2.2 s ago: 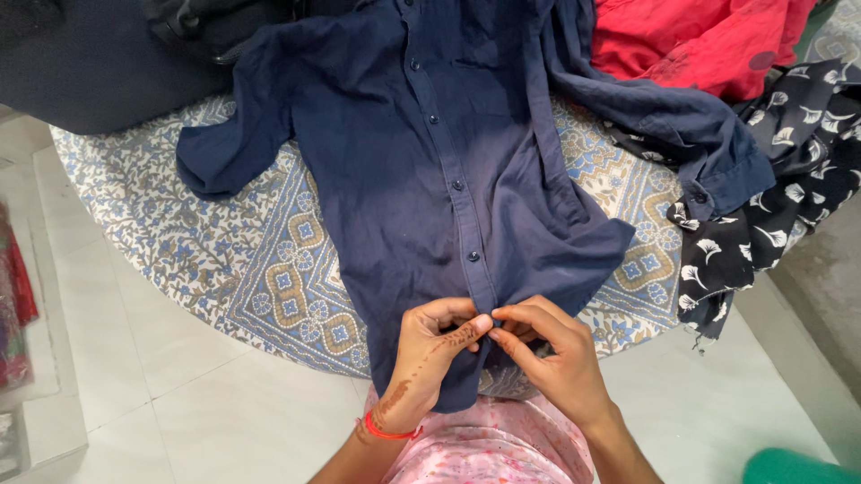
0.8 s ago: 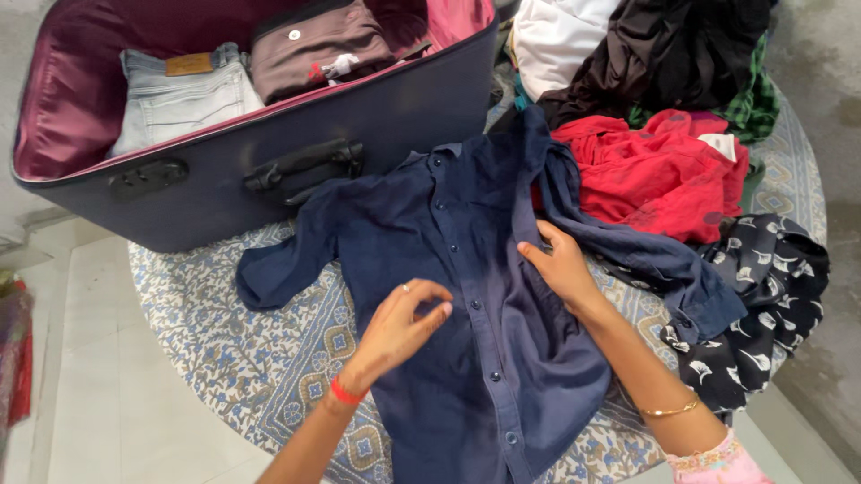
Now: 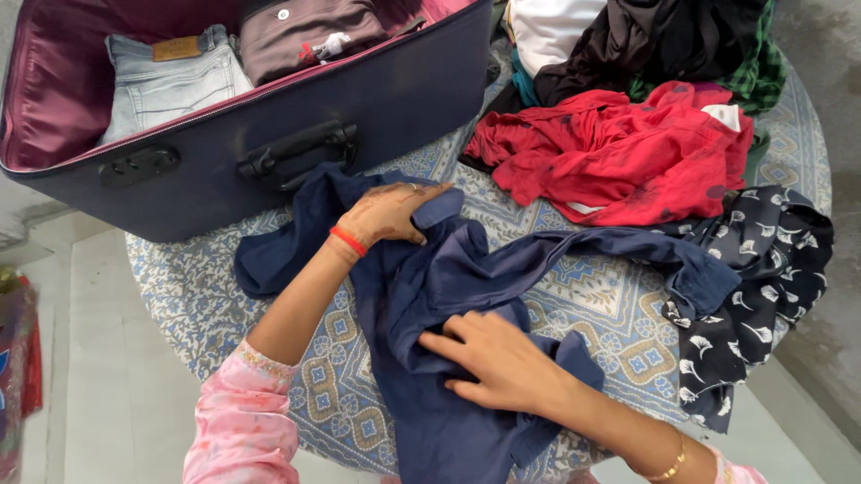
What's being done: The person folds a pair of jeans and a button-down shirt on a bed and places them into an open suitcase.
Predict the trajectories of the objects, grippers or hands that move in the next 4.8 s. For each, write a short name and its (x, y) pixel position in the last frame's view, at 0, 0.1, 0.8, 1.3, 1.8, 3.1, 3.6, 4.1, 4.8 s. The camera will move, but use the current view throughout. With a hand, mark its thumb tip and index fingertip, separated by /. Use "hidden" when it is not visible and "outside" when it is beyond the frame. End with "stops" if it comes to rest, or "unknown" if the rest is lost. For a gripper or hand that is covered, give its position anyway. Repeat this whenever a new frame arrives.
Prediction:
navy button-down shirt: (444, 309) (442, 309) (471, 89) (472, 264) (464, 272) (453, 267) (460, 318) (466, 332) (470, 309)
red garment with dark dots: (619, 155) (619, 155) (619, 155) (619, 155) (619, 155) (619, 155) (619, 155) (619, 155) (641, 115)
black garment with white flower print: (753, 289) (753, 289) (753, 289) (753, 289) (753, 289) (753, 289) (753, 289) (753, 289) (763, 261)
left hand: (421, 241)/(449, 183) (423, 227)/(435, 193) (269, 94)/(240, 68) (272, 324)/(274, 306) (369, 359)/(356, 302) (381, 365)/(387, 334) (384, 454)/(412, 426) (429, 374)/(431, 349) (436, 232)/(425, 199)
right hand: (453, 388)/(427, 337) (469, 380)/(458, 311) (655, 122)/(673, 38) (619, 324)/(604, 304) (593, 357)/(597, 327) (632, 360)/(621, 346) (679, 442)/(655, 429) (633, 268)/(626, 260) (625, 176)/(636, 157)

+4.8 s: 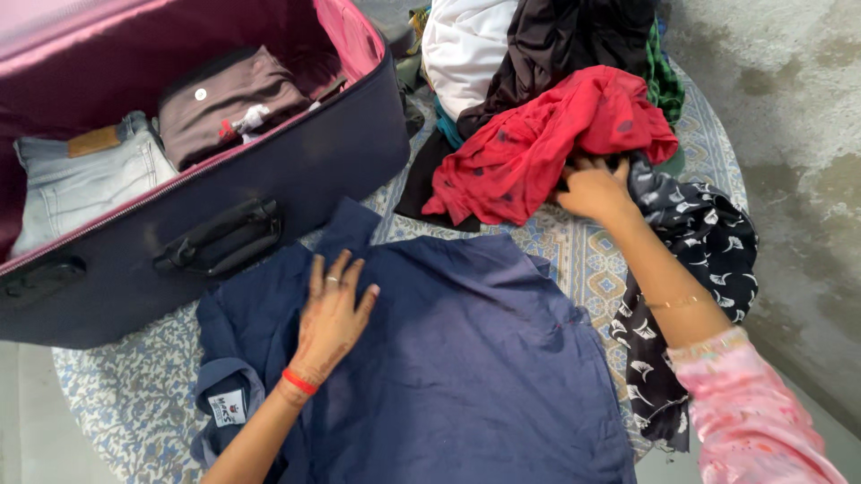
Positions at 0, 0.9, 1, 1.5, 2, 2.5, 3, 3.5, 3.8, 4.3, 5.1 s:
red garment with dark dots: (554, 141) (563, 171) stops
black garment with white flower print: (693, 262) (692, 282) stops
left hand: (377, 290)/(361, 260) (379, 257)/(374, 250) (378, 257)/(371, 252) (423, 260)/(420, 231) (527, 276)/(513, 227) (544, 284)/(536, 233) (524, 246)/(526, 209) (466, 423)/(468, 360) outside/(443, 471) outside outside
right hand: (556, 198)/(563, 177) (509, 230)/(501, 206) (510, 240)/(511, 195) (528, 259)/(549, 233) (542, 250)/(547, 234) (541, 332)/(547, 291) (548, 363)/(570, 312) (516, 475)/(496, 408) outside/(505, 458) outside (639, 470)/(586, 448)

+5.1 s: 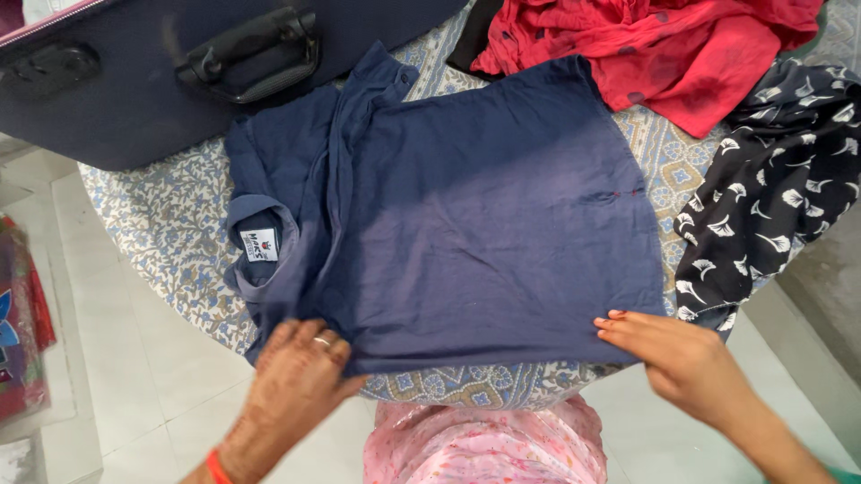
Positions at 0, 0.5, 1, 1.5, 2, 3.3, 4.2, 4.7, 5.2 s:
navy button-down shirt: (451, 229) (450, 204) (437, 193) (435, 191) (459, 187) (412, 182) (429, 193) (445, 196) (432, 192)
left hand: (369, 376)/(343, 349) (334, 261)/(304, 243) (404, 275)/(410, 218) (424, 286)/(423, 237) (294, 293)/(252, 278) (216, 293)/(196, 289) (332, 296)/(314, 277) (270, 287)/(282, 276) (281, 281)/(287, 268)
right hand: (659, 355)/(609, 328) (630, 218)/(622, 204) (571, 223)/(577, 175) (526, 222)/(523, 183) (354, 155)/(373, 157) (381, 38)/(373, 34) (688, 123)/(663, 121) (684, 195)/(664, 200) (466, 211)/(437, 214)

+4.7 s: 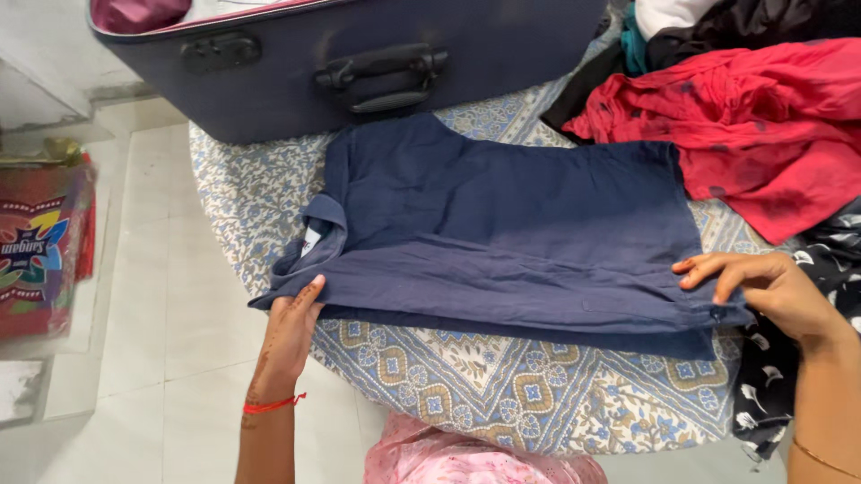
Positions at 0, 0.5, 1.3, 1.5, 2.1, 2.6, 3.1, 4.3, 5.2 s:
navy button-down shirt: (504, 242) (493, 237) (468, 217) (478, 216) (494, 236) (496, 238) (494, 262) (487, 270) (485, 259)
left hand: (317, 281)/(328, 272) (330, 278)/(336, 267) (300, 272)/(309, 278) (289, 270)/(303, 278) (384, 225)/(385, 215) (453, 163)/(464, 123) (433, 213)/(444, 202) (452, 260)/(451, 254) (447, 283)/(448, 251)
right hand: (741, 305)/(720, 305) (526, 263)/(497, 257) (304, 224)/(284, 198) (319, 258)/(293, 225) (483, 156)/(494, 133) (595, 184)/(603, 153) (679, 238)/(667, 222) (646, 282)/(625, 262) (487, 181)/(499, 165)

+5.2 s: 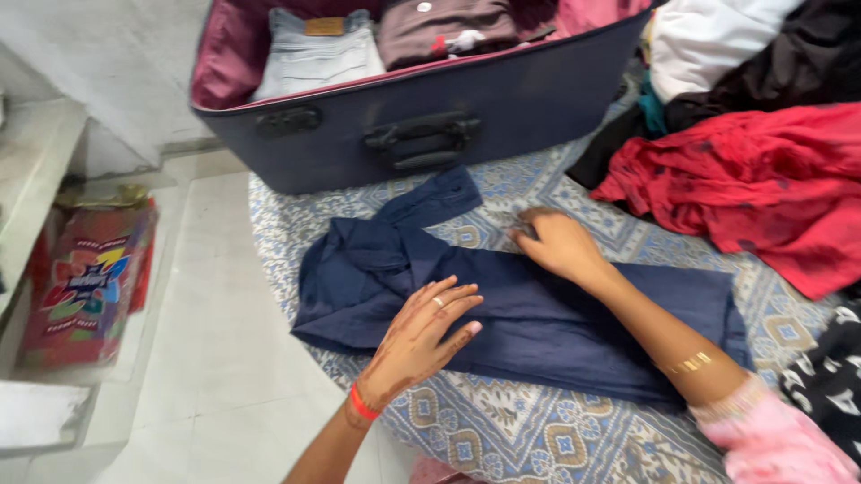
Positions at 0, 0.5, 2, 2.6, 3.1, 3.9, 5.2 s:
navy button-down shirt: (511, 309) (511, 299) (519, 322) (514, 325) (522, 322) (529, 332) (450, 300)
left hand: (475, 331)/(476, 300) (355, 256)/(348, 252) (369, 261)/(359, 253) (432, 303)/(438, 283) (522, 346)/(519, 294) (677, 403)/(708, 376) (460, 267)/(513, 263)
right hand: (513, 235)/(525, 220) (454, 200)/(450, 195) (719, 316)/(720, 294) (711, 360)/(731, 325) (747, 422)/(746, 414) (699, 445)/(694, 409) (527, 336)/(532, 296)

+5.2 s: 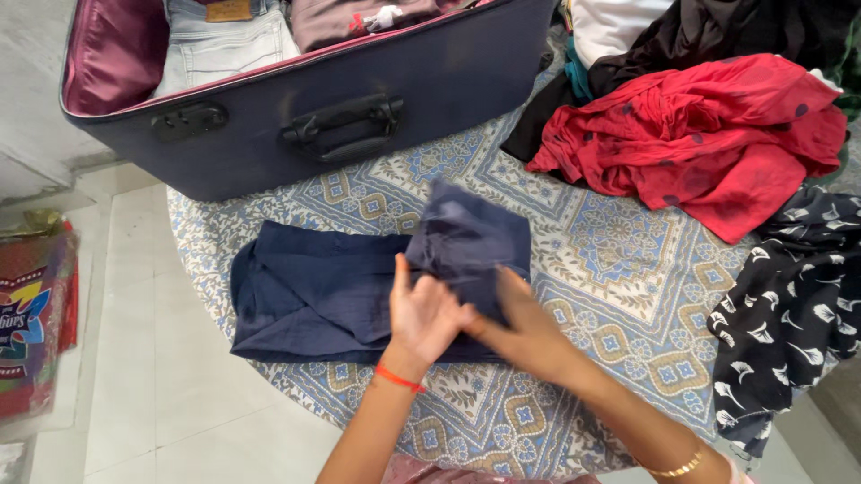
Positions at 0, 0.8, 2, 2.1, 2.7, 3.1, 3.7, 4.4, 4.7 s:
navy button-down shirt: (390, 289) (384, 302) (385, 303) (384, 301) (381, 299) (384, 298) (385, 298) (544, 281) (553, 279)
left hand: (402, 254)/(455, 244) (367, 288)/(372, 270) (435, 254)/(428, 251) (422, 254)/(414, 249) (394, 269)/(375, 239) (382, 285)/(374, 251) (459, 302)/(430, 256) (555, 328)/(543, 267) (522, 324)/(516, 273)
right hand: (472, 315)/(475, 274) (467, 319)/(454, 279) (450, 236)/(439, 228) (448, 243)/(441, 235) (440, 280)/(441, 271) (451, 288)/(444, 262) (501, 301)/(526, 244) (665, 269)/(658, 205) (659, 258)/(655, 186)

